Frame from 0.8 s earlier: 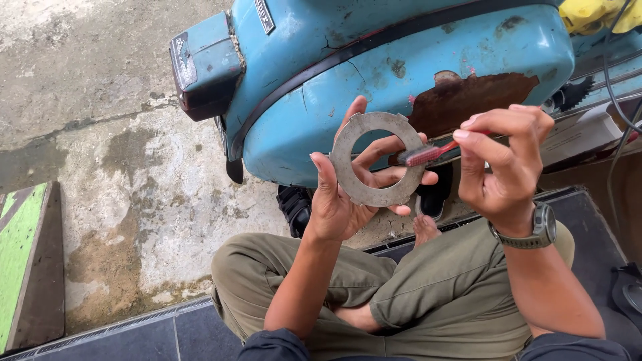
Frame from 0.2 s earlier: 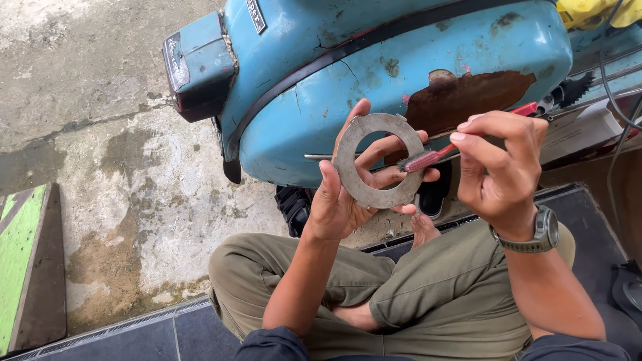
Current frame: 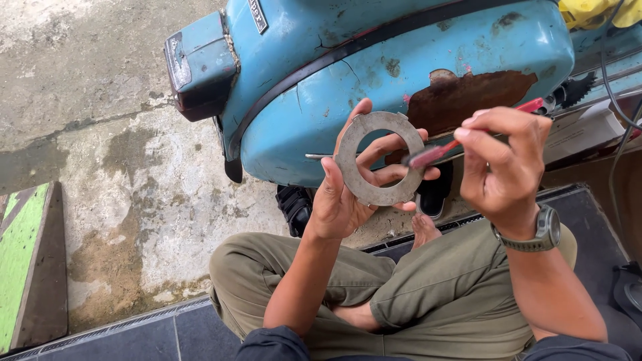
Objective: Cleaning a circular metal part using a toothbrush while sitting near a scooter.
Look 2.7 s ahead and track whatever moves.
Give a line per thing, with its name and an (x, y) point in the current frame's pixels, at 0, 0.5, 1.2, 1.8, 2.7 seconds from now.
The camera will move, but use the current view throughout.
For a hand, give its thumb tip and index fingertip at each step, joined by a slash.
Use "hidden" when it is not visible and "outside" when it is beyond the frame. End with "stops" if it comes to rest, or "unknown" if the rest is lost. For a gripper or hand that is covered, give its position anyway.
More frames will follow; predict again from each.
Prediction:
left hand: (325, 161)/(369, 104) (325, 166)/(371, 108) (330, 168)/(372, 107) (337, 173)/(375, 106) (327, 164)/(372, 109)

